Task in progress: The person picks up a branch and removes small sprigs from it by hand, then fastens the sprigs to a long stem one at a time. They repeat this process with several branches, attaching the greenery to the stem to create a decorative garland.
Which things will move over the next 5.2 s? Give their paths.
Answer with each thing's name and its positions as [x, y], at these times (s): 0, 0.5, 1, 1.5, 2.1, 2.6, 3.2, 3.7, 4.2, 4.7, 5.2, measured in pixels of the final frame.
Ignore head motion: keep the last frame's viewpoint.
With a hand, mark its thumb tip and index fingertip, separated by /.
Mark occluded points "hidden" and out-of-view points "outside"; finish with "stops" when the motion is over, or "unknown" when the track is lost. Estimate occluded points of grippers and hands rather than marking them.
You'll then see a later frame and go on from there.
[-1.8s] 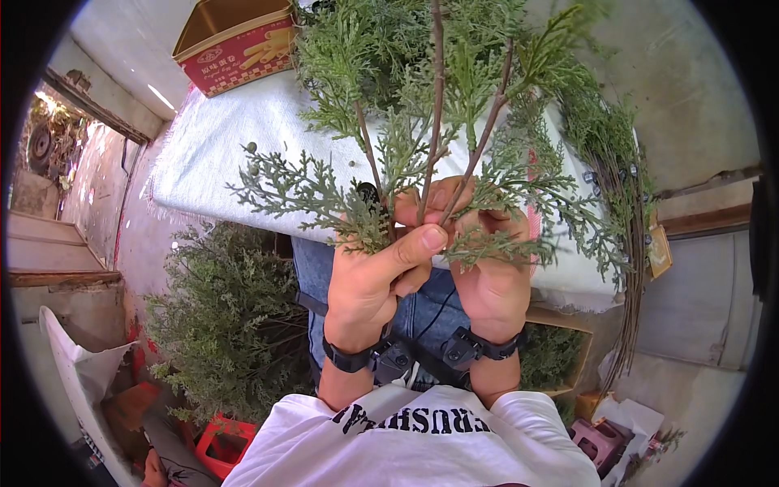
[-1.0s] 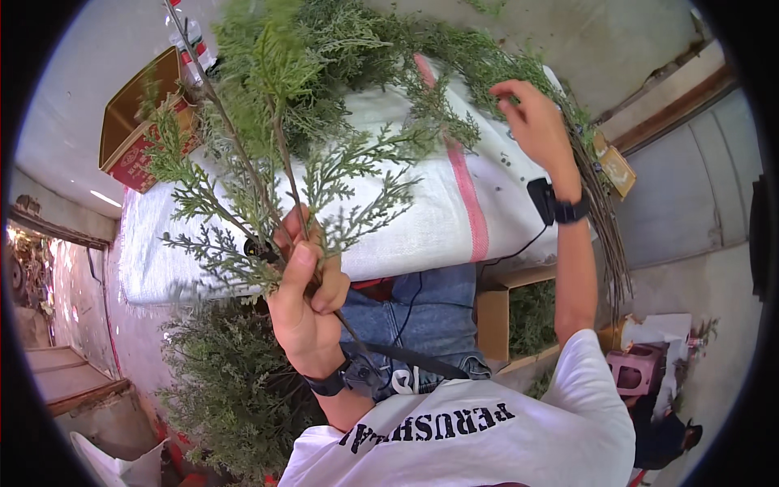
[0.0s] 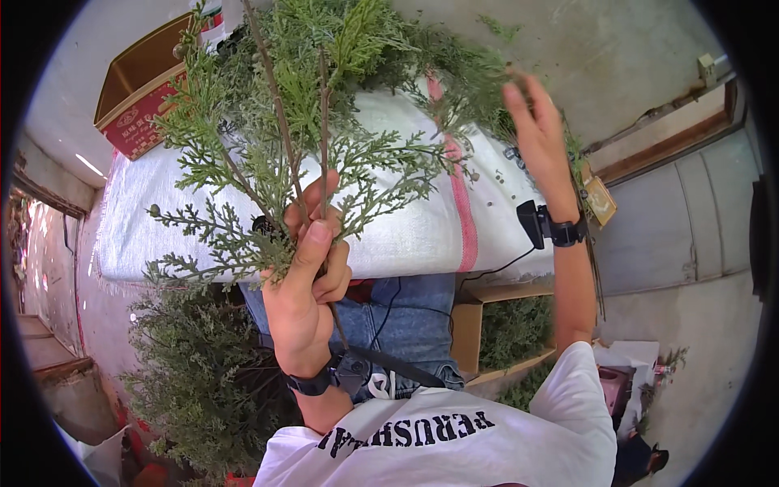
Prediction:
long brown stem with green sprigs: [307, 207] [298, 210] [298, 209] [319, 205] [337, 222] [360, 206] [363, 209] [365, 214] [369, 214] [327, 218] [238, 240]
cypress sprig with small cones: [505, 75] [497, 76] [521, 68] [538, 100] [460, 150] [462, 141] [521, 123] [509, 143] [509, 161] [447, 83] [289, 254]
left hand: [318, 224]/[320, 179] [308, 215]/[308, 172] [310, 210]/[310, 170] [336, 217]/[333, 181] [359, 227]/[339, 211] [374, 235]/[357, 220] [380, 241]/[363, 220] [386, 239]/[370, 205] [383, 237]/[376, 208] [305, 220]/[308, 207] [255, 277]/[261, 256]
right hand: [518, 83]/[510, 83] [510, 87]/[505, 89] [542, 72]/[527, 89] [534, 101]/[500, 87] [426, 160]/[419, 121] [415, 167]/[401, 141] [417, 172]/[405, 150] [408, 175]/[402, 159] [409, 177]/[400, 163] [372, 154]/[362, 144] [267, 240]/[238, 222]

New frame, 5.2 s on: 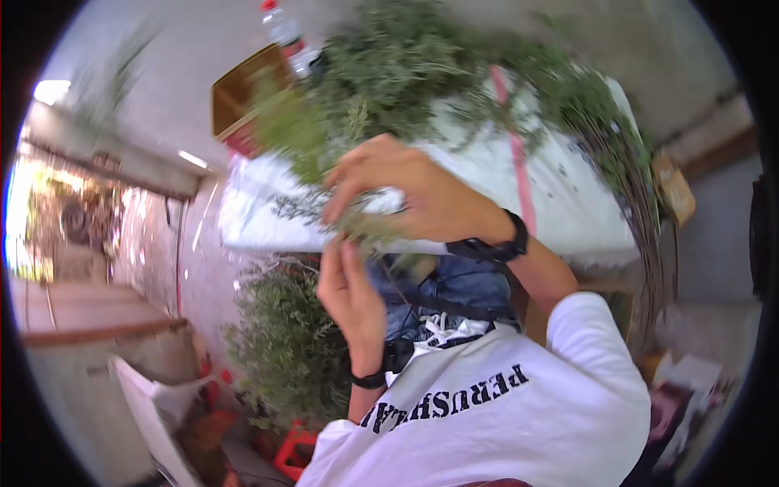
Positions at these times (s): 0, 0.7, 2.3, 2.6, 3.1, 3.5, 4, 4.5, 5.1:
long brown stem with green sprigs: [341, 219] [121, 347] [490, 212] [486, 213] [484, 213] [485, 212] [484, 213] [485, 203] [479, 212]
cypress sprig with small cones: [371, 228] hidden [547, 226] [544, 225] [541, 221] [540, 220] [538, 222] [542, 208] [533, 170]
left hand: [351, 244]/[357, 230] [99, 370]/[91, 342] [485, 242]/[500, 221] [483, 243]/[497, 223] [481, 246]/[496, 223] [481, 246]/[497, 221] [482, 245]/[495, 223] [473, 243]/[492, 219] [480, 236]/[487, 220]
right hand: [358, 219]/[340, 209] [541, 130]/[552, 135] [532, 236]/[530, 228] [525, 232]/[524, 225] [522, 227]/[520, 218] [521, 226]/[519, 216] [517, 231]/[514, 220] [537, 220]/[529, 195] [534, 155]/[522, 152]

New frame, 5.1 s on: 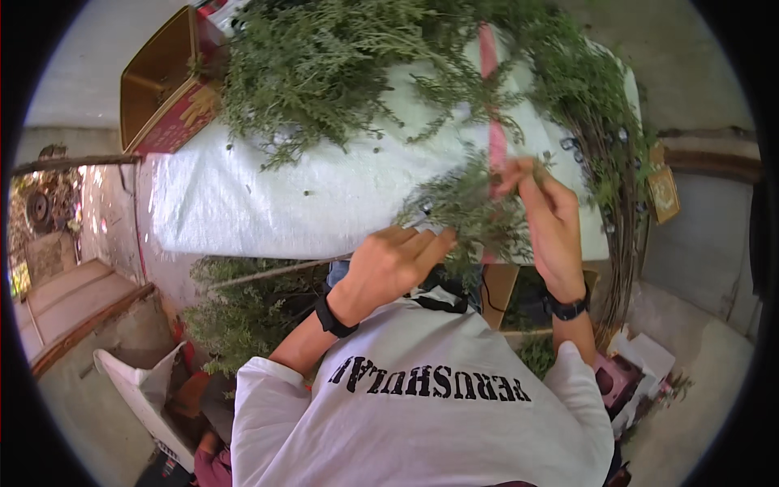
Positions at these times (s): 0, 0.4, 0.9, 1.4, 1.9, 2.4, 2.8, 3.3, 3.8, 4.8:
long brown stem with green sprigs: [438, 222] [446, 208] [436, 217] [434, 214] [431, 263] [444, 263] [439, 220] [444, 199] [451, 209] [437, 206]
cypress sprig with small cones: [514, 195] [532, 132] [176, 43] [220, 37] [254, 295] hidden hidden hidden hidden hidden
small green cypress sprig: hidden hidden hidden hidden hidden hidden hidden [400, 45] [570, 191] [498, 217]
left hand: [436, 249]/[446, 234] [433, 240]/[435, 229] [441, 238]/[436, 227] [441, 236]/[431, 229] [454, 274]/[454, 260] [451, 287]/[453, 274] [436, 251]/[444, 239] [444, 219]/[444, 211] [440, 228]/[445, 214] [441, 235]/[448, 217]
right hand: [520, 176]/[505, 166] [525, 90]/[495, 85] [147, 55]/[169, 54] [178, 27]/[192, 16] [233, 285]/[220, 287] [265, 270]/[237, 262] [497, 142]/[498, 136] [448, 66]/[458, 62] [572, 170]/[555, 154] [476, 217]/[477, 208]

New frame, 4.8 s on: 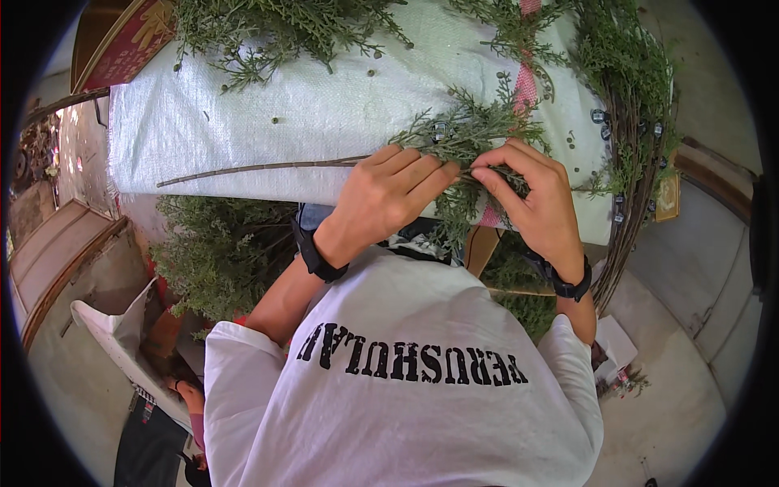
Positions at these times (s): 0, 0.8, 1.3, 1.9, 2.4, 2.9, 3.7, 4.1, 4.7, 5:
long brown stem with green sprigs: [438, 152] [434, 147] [430, 144] [433, 147] [454, 153] [453, 153] [458, 149] [458, 147] [460, 151] [463, 152]
small green cypress sprig: [511, 180] [502, 182] [499, 180] [507, 175] [518, 200] [525, 196] stops
small green cypress sprig: hidden hidden hidden hidden hidden [525, 43] [575, 24] [601, 96] [581, 111] [575, 102]
left hand: [439, 187]/[450, 168] [431, 190]/[448, 167] [432, 193]/[447, 171] [436, 188]/[446, 171] [429, 192]/[473, 180] [451, 180]/[464, 171] [456, 173]/[459, 170] [455, 171]/[457, 168] stops
right hand: [485, 175]/[488, 164] [479, 176]/[480, 165] [479, 176]/[477, 163] [487, 175]/[487, 158] [506, 168]/[501, 125] [520, 60]/[521, 35] [586, 40]/[587, 28] [618, 120]/[614, 98] [585, 145]/[597, 120] [576, 123]/[595, 105]

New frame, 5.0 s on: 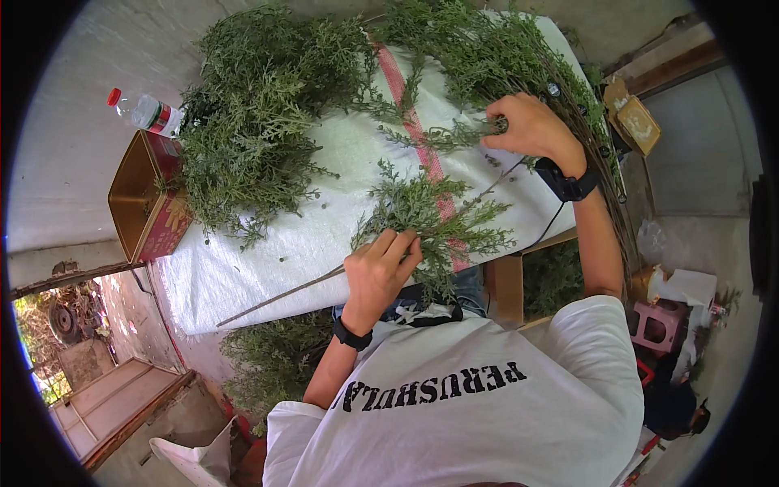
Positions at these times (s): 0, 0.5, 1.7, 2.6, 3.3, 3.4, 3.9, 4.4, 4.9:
small green cypress sprig: [477, 130] [462, 121] [467, 246] [468, 247] hidden hidden hidden hidden hidden
right hand: [486, 145]/[495, 119] [463, 130]/[467, 113] [451, 242]/[448, 231] [453, 238]/[450, 224] [450, 241]/[442, 228] [450, 241]/[443, 229] [447, 241]/[441, 229] [444, 242]/[439, 228] [476, 257]/[472, 226]

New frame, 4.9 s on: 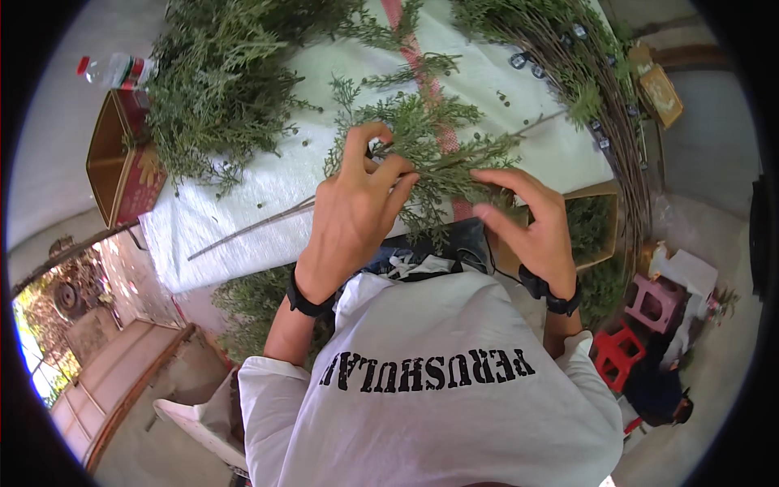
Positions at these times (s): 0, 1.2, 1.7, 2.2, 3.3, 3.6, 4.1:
long brown stem with green sprigs: [408, 158] [443, 180] [437, 182] [439, 181] [406, 183] [422, 201] [424, 188]
thin green cypress sprig: [399, 75] [399, 75] [399, 75] [399, 75] [448, 42] [607, 60] [545, 137]
left hand: [410, 181]/[401, 174] [430, 181]/[440, 168] [431, 180]/[440, 164] [434, 180]/[444, 167] [434, 231]/[434, 219] [431, 229]/[433, 215] [426, 186]/[424, 174]
right hand: [483, 207]/[480, 170] [474, 181]/[473, 164] [466, 175]/[467, 160] [465, 174]/[468, 157] [469, 43]/[472, 45] [612, 63]/[597, 42] [539, 140]/[536, 98]

